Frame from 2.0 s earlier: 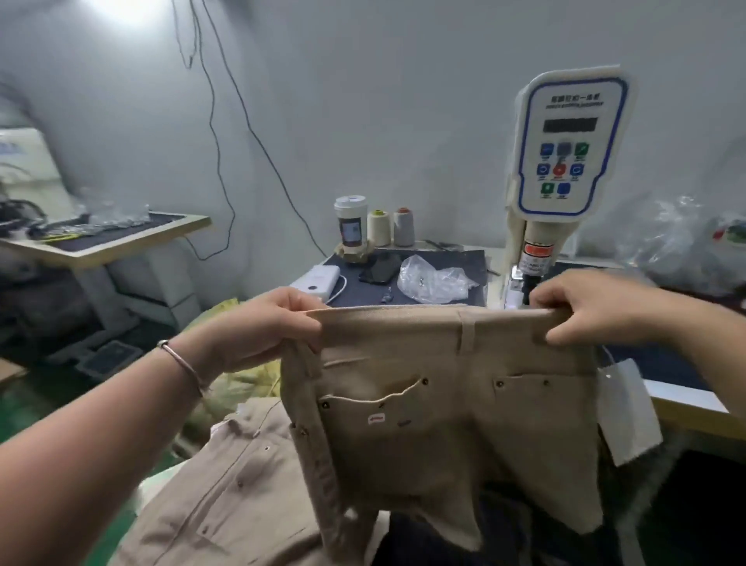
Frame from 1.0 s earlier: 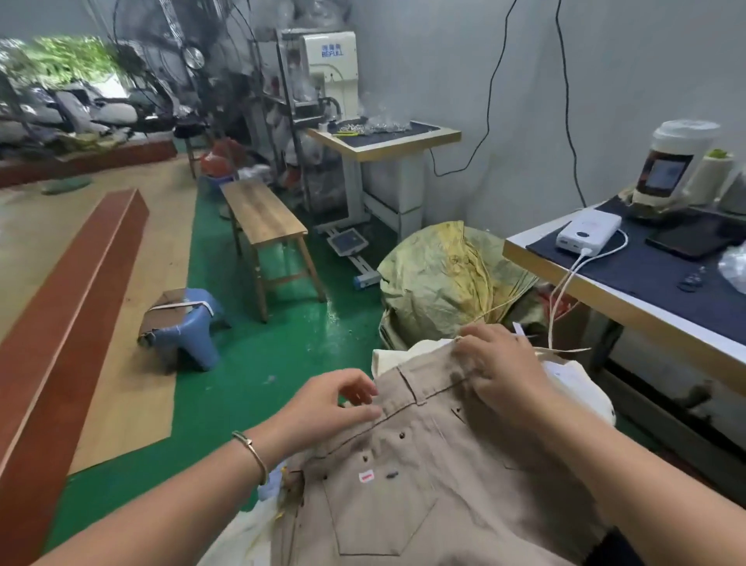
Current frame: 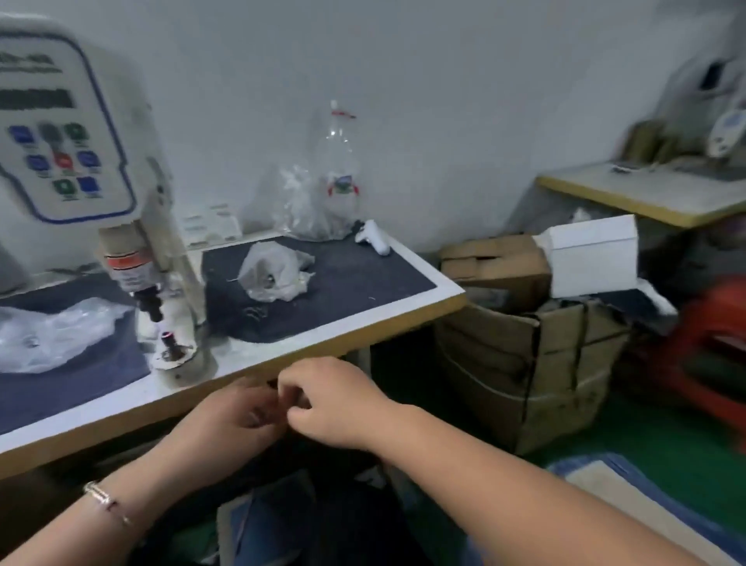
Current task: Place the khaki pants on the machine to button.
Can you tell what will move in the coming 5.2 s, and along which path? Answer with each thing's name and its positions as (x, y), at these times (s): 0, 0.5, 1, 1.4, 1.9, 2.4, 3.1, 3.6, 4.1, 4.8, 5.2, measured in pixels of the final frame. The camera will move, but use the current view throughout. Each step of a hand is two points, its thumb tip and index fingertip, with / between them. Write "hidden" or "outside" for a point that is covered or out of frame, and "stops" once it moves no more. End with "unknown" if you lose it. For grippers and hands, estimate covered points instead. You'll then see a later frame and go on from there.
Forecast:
khaki shorts with red arrow sticker: (635, 508) (635, 508) outside outside (492, 389) (74, 427) (42, 425) (56, 420) (63, 411) stops
left hand: (277, 431)/(285, 429) (556, 521)/(567, 507) (585, 543)/(562, 482) (638, 473)/(625, 450) (433, 296)/(445, 293) outside/(10, 301) (20, 308)/(35, 312) (55, 332)/(69, 335) stops
right hand: (289, 405)/(287, 406) (655, 504)/(641, 498) (663, 523)/(651, 492) (645, 417)/(646, 415) (499, 364)/(494, 345) (173, 300)/(193, 309) (284, 280)/(276, 287) (270, 281)/(273, 286) (276, 275)/(277, 277) (273, 281)/(274, 284) (269, 284)/(273, 289)

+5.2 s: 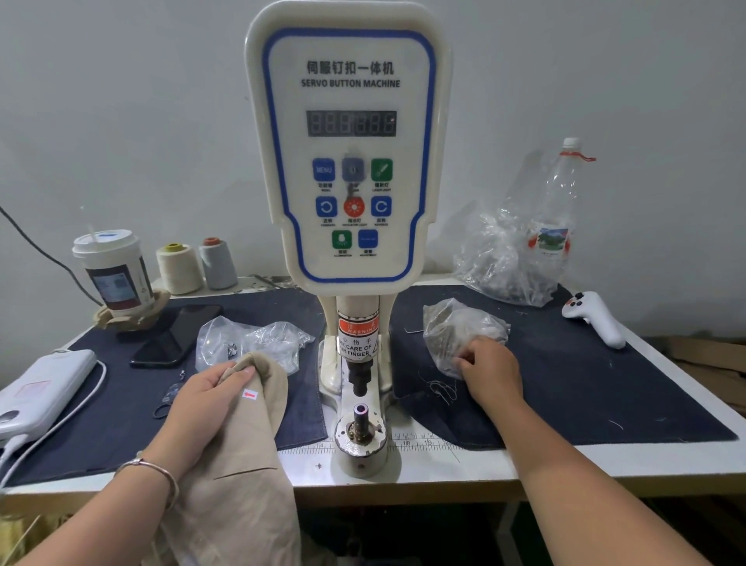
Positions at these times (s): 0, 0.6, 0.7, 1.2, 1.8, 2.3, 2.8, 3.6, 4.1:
left hand: (251, 364)/(258, 374) (250, 366)/(259, 371) (250, 366)/(259, 371) (250, 366)/(260, 380) (250, 368)/(256, 386) (251, 367)/(252, 383) (251, 368)/(251, 386) (247, 372)/(223, 398) (248, 371)/(231, 398)
right hand: (457, 355)/(459, 361) (466, 357)/(458, 363) (463, 354)/(459, 358) (462, 344)/(462, 344) (375, 397)/(369, 408) (363, 400)/(361, 405) (368, 396)/(356, 403) (240, 326)/(226, 325) (233, 354)/(236, 345)

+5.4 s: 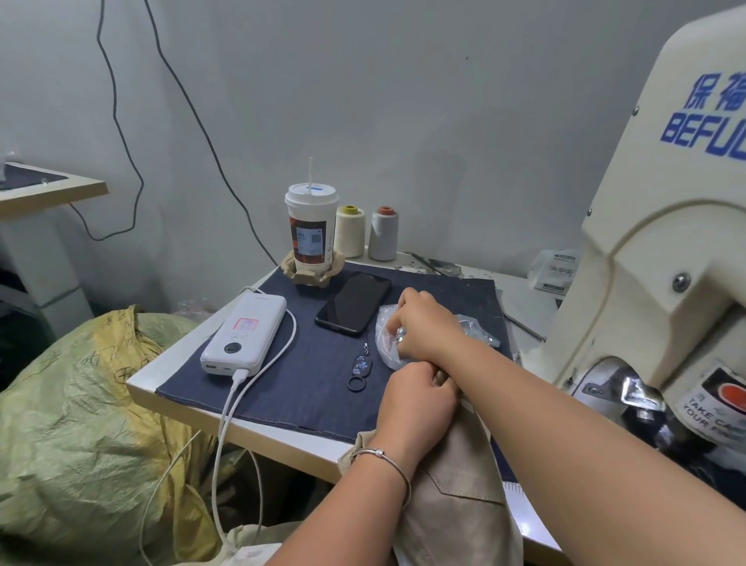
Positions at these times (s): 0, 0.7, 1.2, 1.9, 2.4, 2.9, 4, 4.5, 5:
khaki shorts with red arrow sticker: (457, 499) (459, 500) (456, 501) (453, 503) (445, 528) (449, 515) (434, 507) stops
left hand: (451, 373)/(434, 398) (451, 375)/(435, 397) (450, 379)/(435, 399) (455, 385)/(442, 405) (456, 388)/(439, 402) (474, 393)/(450, 406) (453, 380)/(443, 396) (450, 380)/(435, 397) (449, 376)/(435, 392)
right hand: (403, 344)/(386, 336) (411, 336)/(403, 331) (419, 331)/(413, 322) (418, 316)/(418, 311) (534, 516)/(544, 520) outside outside (649, 469)/(665, 479) (641, 475)/(651, 480)

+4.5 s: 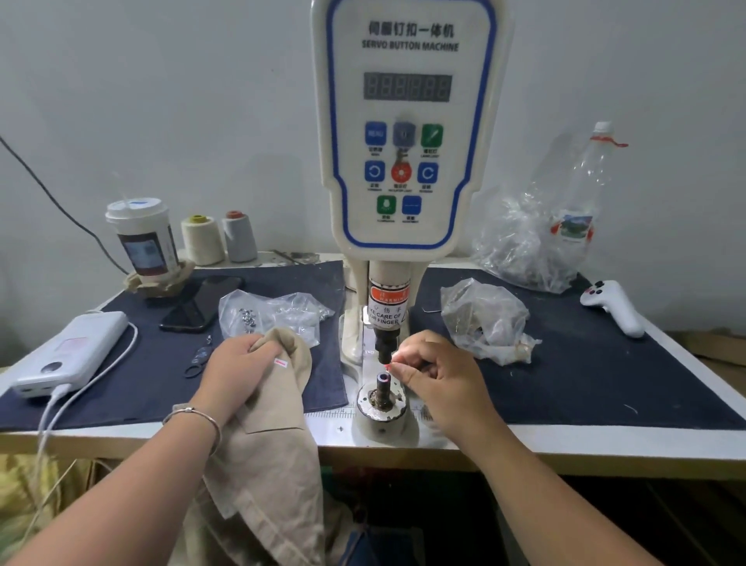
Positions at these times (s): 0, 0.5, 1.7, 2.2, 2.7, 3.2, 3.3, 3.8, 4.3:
khaki shorts with red arrow sticker: (268, 455) (267, 455) outside outside outside (405, 488) (402, 482) (394, 487) (392, 486)
left hand: (275, 346)/(252, 362) (274, 343)/(256, 358) (312, 446)/(312, 438) (306, 450)/(347, 439) (364, 461)/(338, 480) (359, 380)/(342, 399) (355, 376)/(342, 394) (347, 379)/(333, 395) (344, 381)/(336, 399)
right hand: (387, 366)/(393, 369) (384, 372)/(385, 373) outside/(334, 563) (378, 524)/(395, 542) (460, 436)/(468, 445) (424, 378)/(430, 388) (421, 374)/(427, 383) (411, 379)/(418, 388) (416, 383)/(420, 391)

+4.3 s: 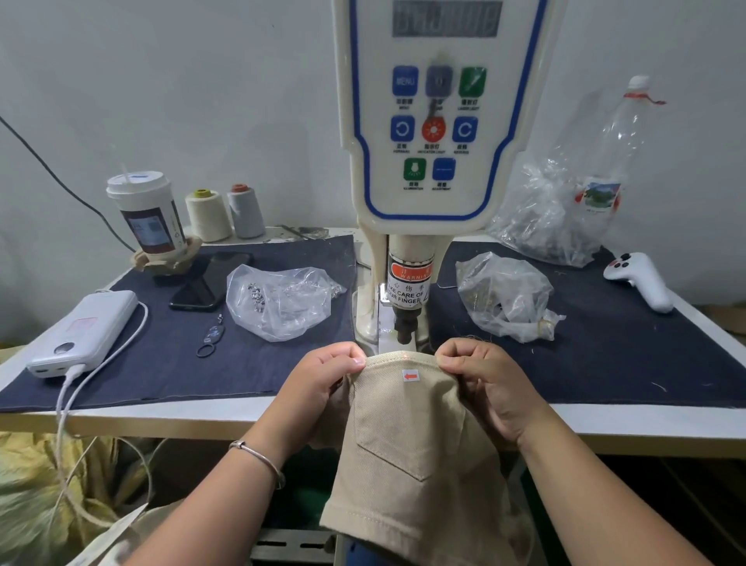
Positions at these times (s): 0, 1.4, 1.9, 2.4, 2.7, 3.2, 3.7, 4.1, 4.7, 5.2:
khaki shorts with red arrow sticker: (414, 467) (421, 497) outside outside outside outside outside outside (293, 457) (316, 438)
left hand: (362, 361)/(354, 379) (355, 386)/(344, 398) unknown
right hand: (437, 363)/(441, 372) (441, 376)/(446, 388) (298, 551)/(296, 565) (410, 435)/(384, 399) (419, 503)/(412, 482) (372, 418)/(395, 410) (390, 469)/(395, 426) (412, 491)/(427, 472) (510, 336)/(520, 347) (491, 307)/(495, 321)

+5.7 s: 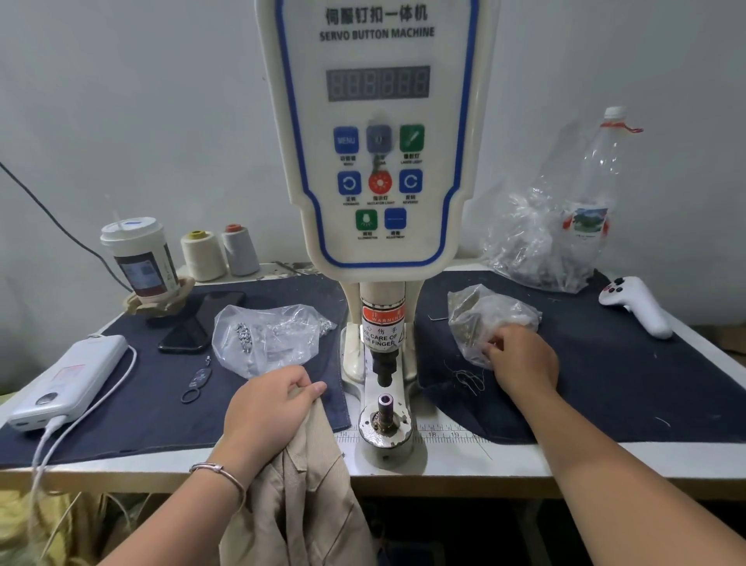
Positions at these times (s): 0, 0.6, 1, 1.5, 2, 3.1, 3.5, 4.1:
small metal button cap: hidden hidden (435, 371) (386, 392) (385, 384) hidden hidden hidden
left hand: (319, 377)/(301, 399) (316, 375)/(298, 398) (317, 375)/(298, 398) (315, 374)/(299, 397) (317, 376)/(300, 398) (293, 378)/(282, 397) (292, 378)/(288, 392) (292, 380)/(291, 387)
right hand: (485, 340)/(487, 349) (493, 335)/(492, 337) (439, 371)/(439, 362) (388, 391)/(385, 380) (391, 392)/(389, 375) (266, 344)/(242, 343) (255, 348)/(256, 334) (256, 344)/(259, 335)

